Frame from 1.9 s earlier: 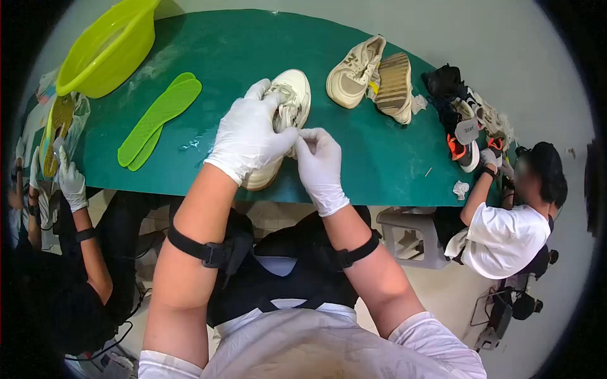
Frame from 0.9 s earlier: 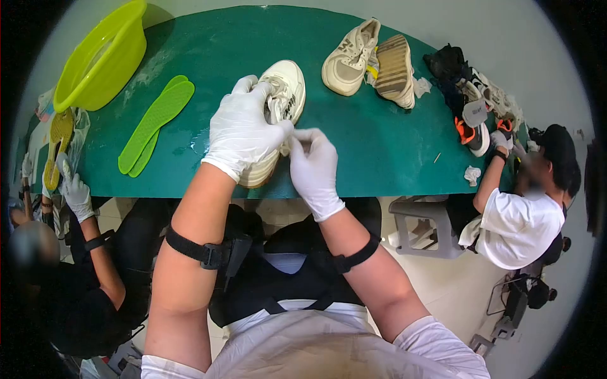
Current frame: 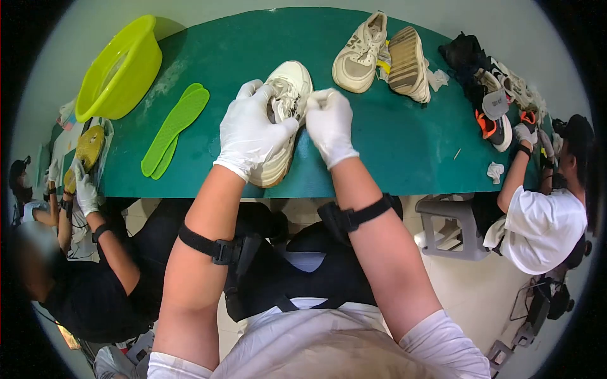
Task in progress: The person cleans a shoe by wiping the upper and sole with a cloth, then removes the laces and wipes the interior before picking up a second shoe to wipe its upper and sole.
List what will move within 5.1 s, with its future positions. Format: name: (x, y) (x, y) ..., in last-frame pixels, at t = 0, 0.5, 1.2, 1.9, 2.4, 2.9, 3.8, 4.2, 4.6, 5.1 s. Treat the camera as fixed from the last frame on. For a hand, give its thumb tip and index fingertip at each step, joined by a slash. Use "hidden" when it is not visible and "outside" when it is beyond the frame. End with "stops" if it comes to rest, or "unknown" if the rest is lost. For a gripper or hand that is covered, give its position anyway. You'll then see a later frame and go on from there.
white sneaker with black lettering: (282, 118) (284, 119) (281, 117) (282, 118) (282, 119) (282, 119) (267, 120) (259, 119) (257, 119) (254, 125)
small crumpled white cloth: (309, 99) (313, 149) (314, 146) (305, 114) (302, 162) (304, 133) (354, 152) (318, 121) (307, 134) (312, 155)
left hand: (287, 121)/(268, 89) (268, 104)/(256, 94) (283, 144)/(271, 94) (289, 121)/(273, 99) (291, 119)/(277, 102) (290, 119)/(274, 102) (269, 127)/(262, 116) (287, 161)/(260, 141) (285, 166)/(259, 143) (273, 165)/(266, 134)
right hand: (312, 98)/(312, 101) (316, 144)/(315, 144) (319, 145)/(317, 139) (305, 113)/(305, 113) (306, 164)/(305, 162) (304, 138)/(303, 136) (357, 154)/(354, 152) (322, 122)/(318, 118) (306, 139)/(304, 138) (310, 158)/(308, 155)

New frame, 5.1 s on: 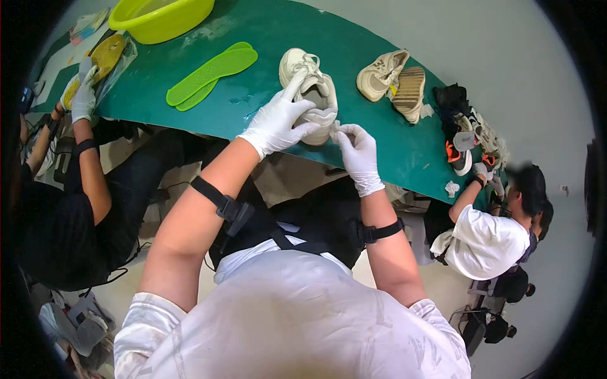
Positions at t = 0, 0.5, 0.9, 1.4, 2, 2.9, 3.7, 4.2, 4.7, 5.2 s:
white sneaker with black lettering: (308, 94) (282, 99) (282, 103) (285, 102) (291, 98) (298, 100) (300, 100) (299, 101) (300, 100) (305, 97)
small crumpled white cloth: (337, 131) (352, 139) (353, 140) (349, 109) (342, 118) (342, 116) (311, 118) (351, 90) (302, 121) (340, 89)
left hand: (311, 128)/(313, 104) (319, 111)/(312, 95) (316, 115)/(310, 87) (279, 123)/(277, 77) (290, 121)/(279, 84) (300, 122)/(288, 83) (302, 117)/(287, 87) (299, 114)/(287, 89) stops
right hand: (335, 133)/(333, 130) (354, 139)/(350, 139) (355, 141)/(354, 141) (351, 112)/(350, 110) (346, 122)/(344, 121) (343, 119)/(341, 120) (306, 119)/(304, 117) (350, 91)/(346, 90) (303, 123)/(301, 121) (340, 90)/(337, 91)

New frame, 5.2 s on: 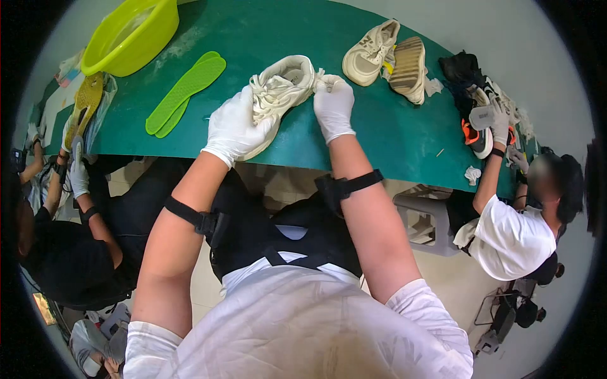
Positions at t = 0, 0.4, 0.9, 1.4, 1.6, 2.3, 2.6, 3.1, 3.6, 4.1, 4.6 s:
small crumpled white cloth: (320, 80) (286, 117) (330, 91) (285, 118) (279, 138) (362, 131) (363, 132) (385, 131) (385, 126) (374, 122) (370, 124)
left hand: (272, 116)/(255, 97) (273, 116)/(254, 97) (272, 116)/(253, 96) (274, 114)/(253, 97) (274, 114)/(254, 92) (370, 295)/(377, 255) (338, 284)/(327, 265) (311, 196)/(276, 203) (267, 135)/(245, 92) (273, 135)/(248, 94) (277, 131)/(246, 94)
right hand: (319, 80)/(317, 82) (289, 115)/(288, 114) (331, 92)/(327, 92) (283, 117)/(282, 117) (278, 135)/(278, 136) (363, 134)/(362, 131) (364, 134)/(363, 131) (386, 132)/(389, 119) (386, 129)/(386, 118) (375, 127)/(376, 122) (370, 127)/(370, 121)

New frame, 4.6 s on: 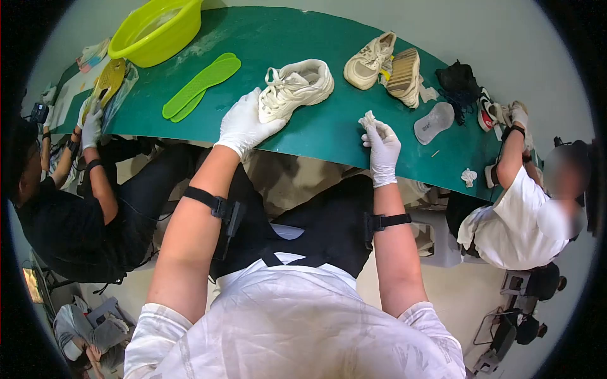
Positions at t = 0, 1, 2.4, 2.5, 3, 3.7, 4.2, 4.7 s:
small crumpled white cloth: (367, 121) (330, 81) (298, 109) (297, 114) (301, 97) (324, 82) (297, 105) (319, 85)
left hand: (283, 121)/(258, 88) (295, 99)/(277, 85) (291, 97)/(283, 81) stops
right hand: (367, 123)/(368, 119) (328, 85)/(329, 84) (299, 111)/(300, 112) (300, 116)/(300, 117) (302, 99)/(303, 97) (319, 84)/(319, 84) (297, 110)/(296, 105) (318, 83)/(318, 82)

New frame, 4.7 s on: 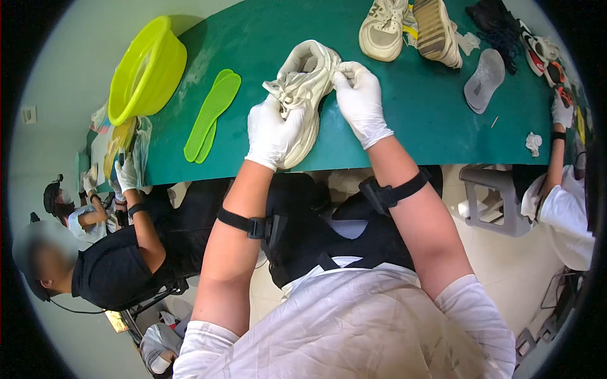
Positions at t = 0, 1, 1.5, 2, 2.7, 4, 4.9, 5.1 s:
white sneaker with black lettering: (302, 98) (305, 98) (300, 97) (304, 98) (305, 96) (303, 94) (308, 117) (309, 120)
small crumpled white cloth: (336, 74) (338, 114) (330, 59) (315, 131) (317, 104) (330, 92) (406, 82) (386, 54)
left hand: (302, 104)/(292, 91) (302, 102)/(290, 92) (297, 101)/(293, 87) (303, 104)/(287, 91) (306, 103)/(290, 95) (310, 100)/(288, 94) (315, 131)/(311, 107) (318, 135)/(299, 104)
right hand: (332, 72)/(332, 70) (339, 120)/(334, 120) (331, 63)/(330, 63) (318, 133)/(315, 131) (319, 106)/(317, 100) (325, 94)/(325, 96) (413, 70)/(403, 64) (390, 25)/(379, 36)

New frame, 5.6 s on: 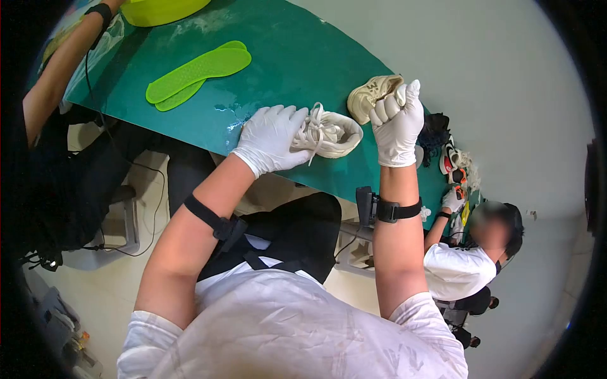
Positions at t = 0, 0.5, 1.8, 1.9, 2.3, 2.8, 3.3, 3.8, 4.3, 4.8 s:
white sneaker with black lettering: (312, 133) (315, 134) (315, 134) (315, 134) (315, 134) (315, 134) (315, 134) (315, 134) (314, 128) (451, 131)
small crumpled white cloth: (398, 95) (401, 99) (394, 106) (387, 110) (367, 148) (358, 155) (287, 148) (332, 171) (367, 183) hidden
left hand: (306, 149)/(303, 113) (412, 75)/(404, 93) (400, 86)/(394, 84) (384, 79)/(375, 75) (281, 161)/(285, 108) (318, 161)/(306, 106) (278, 139)/(293, 136) (315, 167)/(316, 142) (287, 163)/(284, 113) (436, 162)/(427, 118)
right hand: (420, 81)/(402, 103) (429, 83)/(392, 76) (413, 104)/(392, 94) (397, 116)/(388, 97) (377, 139)/(371, 132) (359, 154)/(365, 130) (294, 162)/(298, 131) (335, 178)/(342, 169) (368, 181)/(369, 179) (366, 181)/(368, 179)

